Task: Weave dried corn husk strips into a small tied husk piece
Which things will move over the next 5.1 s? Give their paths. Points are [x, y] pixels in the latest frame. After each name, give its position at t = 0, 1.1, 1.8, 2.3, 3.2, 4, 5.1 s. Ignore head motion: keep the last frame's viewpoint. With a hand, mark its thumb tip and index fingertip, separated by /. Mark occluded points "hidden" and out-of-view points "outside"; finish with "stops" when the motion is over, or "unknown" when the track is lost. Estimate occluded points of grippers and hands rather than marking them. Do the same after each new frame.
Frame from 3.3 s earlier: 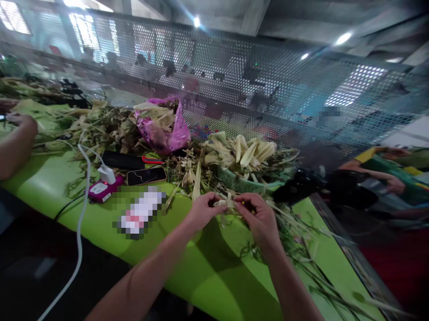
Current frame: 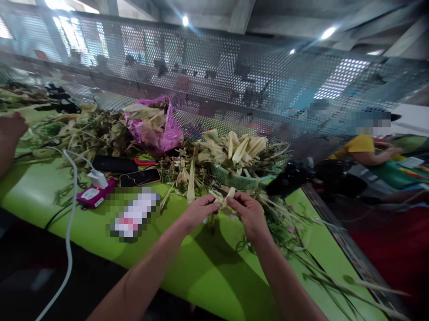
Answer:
small woven corn husk piece: [223, 202] [233, 215] [220, 197] [214, 196] [208, 189] [218, 199] [223, 197]
right hand: [227, 198]/[229, 200] [232, 196]/[234, 196] [229, 199]/[230, 206] [229, 196]/[232, 198] [210, 211]/[218, 222] [229, 199]/[230, 201] [232, 199]/[233, 190]

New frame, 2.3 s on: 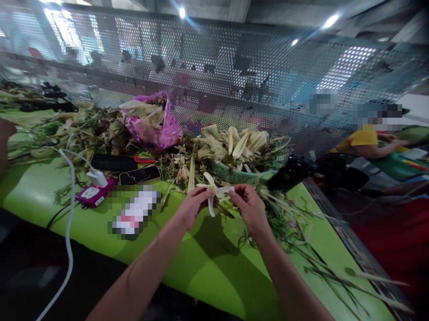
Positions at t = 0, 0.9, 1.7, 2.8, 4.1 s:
small woven corn husk piece: [214, 192] [208, 185] [218, 195] [223, 193] [222, 197]
left hand: [215, 191]/[216, 192] [208, 186]/[207, 186] [218, 193]/[218, 197] [224, 197]/[223, 194] [226, 200]/[224, 205]
right hand: [230, 192]/[232, 194] [210, 207]/[218, 218] [229, 195]/[230, 197] [232, 194]/[234, 186] [227, 199]/[227, 194]

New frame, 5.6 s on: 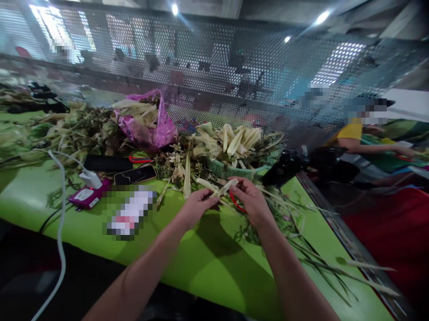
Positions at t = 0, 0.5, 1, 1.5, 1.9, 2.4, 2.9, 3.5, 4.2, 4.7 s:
small woven corn husk piece: [219, 193] [212, 190] [204, 184] [204, 185] [200, 185] [211, 188] [216, 192] [215, 192] [220, 194] [222, 194]
left hand: [223, 198]/[221, 199] [216, 192]/[216, 192] [206, 185]/[208, 182] [207, 185]/[209, 187] [206, 183]/[207, 182] [209, 185]/[213, 193] [217, 190]/[213, 201] [218, 192]/[214, 200] [218, 198]/[220, 201] [221, 204]/[226, 203]
right hand: [230, 186]/[228, 180] [231, 184]/[233, 179] [207, 197]/[206, 196] [206, 199]/[206, 203] [203, 207]/[203, 212] [219, 188]/[221, 194] [221, 189]/[220, 188] [219, 193]/[218, 192] [223, 189]/[223, 188] [222, 191]/[225, 192]

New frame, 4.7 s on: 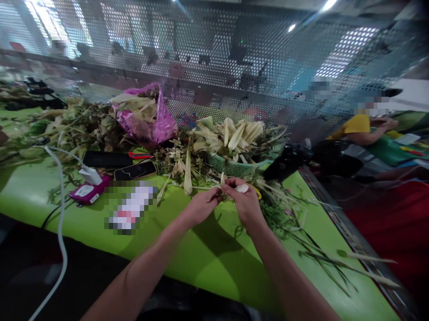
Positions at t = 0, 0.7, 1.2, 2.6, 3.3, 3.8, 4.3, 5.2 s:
small woven corn husk piece: [223, 189] [215, 184] [215, 186] [219, 189] [211, 185] [206, 184] [212, 185] [212, 189]
left hand: [222, 199]/[227, 198] [216, 185]/[215, 187] [215, 186]/[215, 187] [221, 191]/[220, 195] [209, 184]/[209, 184] [208, 183]/[207, 183] [216, 187]/[211, 184] [214, 195]/[218, 193]
right hand: [223, 185]/[226, 186] [222, 184]/[224, 184] [219, 187]/[221, 188] [222, 184]/[223, 183] [222, 187]/[221, 186] [208, 200]/[200, 196] [219, 188]/[219, 188] [218, 189]/[216, 189]

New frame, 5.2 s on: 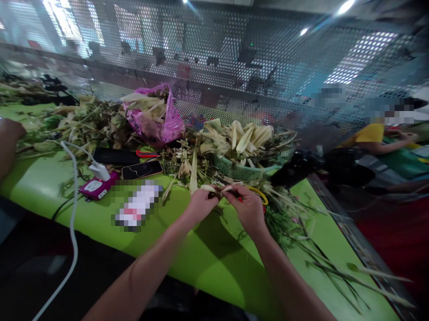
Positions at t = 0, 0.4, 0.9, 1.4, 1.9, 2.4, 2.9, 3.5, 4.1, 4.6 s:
small woven corn husk piece: [219, 192] [220, 187] [219, 186] [220, 188] [218, 194] [222, 194] [220, 200] stops
left hand: [221, 198]/[224, 196] [222, 192]/[222, 195] [222, 189]/[221, 193] [220, 190]/[219, 194] [218, 201]/[218, 205] [222, 202]/[223, 208] [218, 210]/[219, 214] [222, 210]/[221, 214] [221, 207]/[222, 208] [221, 205]/[220, 203]
right hand: [225, 192]/[223, 192] [226, 191]/[230, 188] [224, 192]/[223, 190] [226, 191]/[225, 187] [223, 196]/[222, 197] [226, 195]/[226, 196] [226, 200]/[223, 200] [239, 189]/[239, 193] [232, 196]/[232, 195] [223, 198]/[220, 195]

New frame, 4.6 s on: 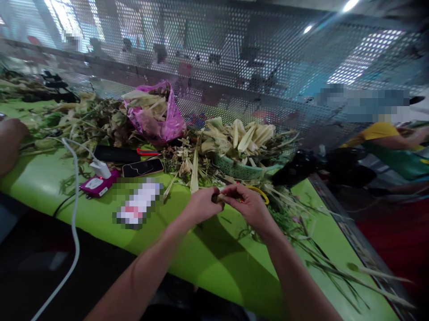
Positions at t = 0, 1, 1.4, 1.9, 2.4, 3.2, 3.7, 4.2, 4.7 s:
left hand: [222, 204]/[221, 202] [230, 199]/[227, 191] [230, 196]/[220, 189] [228, 197]/[222, 191] [224, 193]/[224, 189] [228, 197]/[225, 193] [227, 197]/[226, 194] [224, 194]/[222, 193] [221, 195]/[219, 194]
right hand: [224, 197]/[221, 194] [233, 192]/[228, 190] [231, 192]/[230, 189] [233, 194]/[229, 195] [232, 192]/[232, 193] [231, 194]/[230, 193] [233, 195]/[232, 192] [231, 194]/[224, 192] [230, 194]/[222, 191]

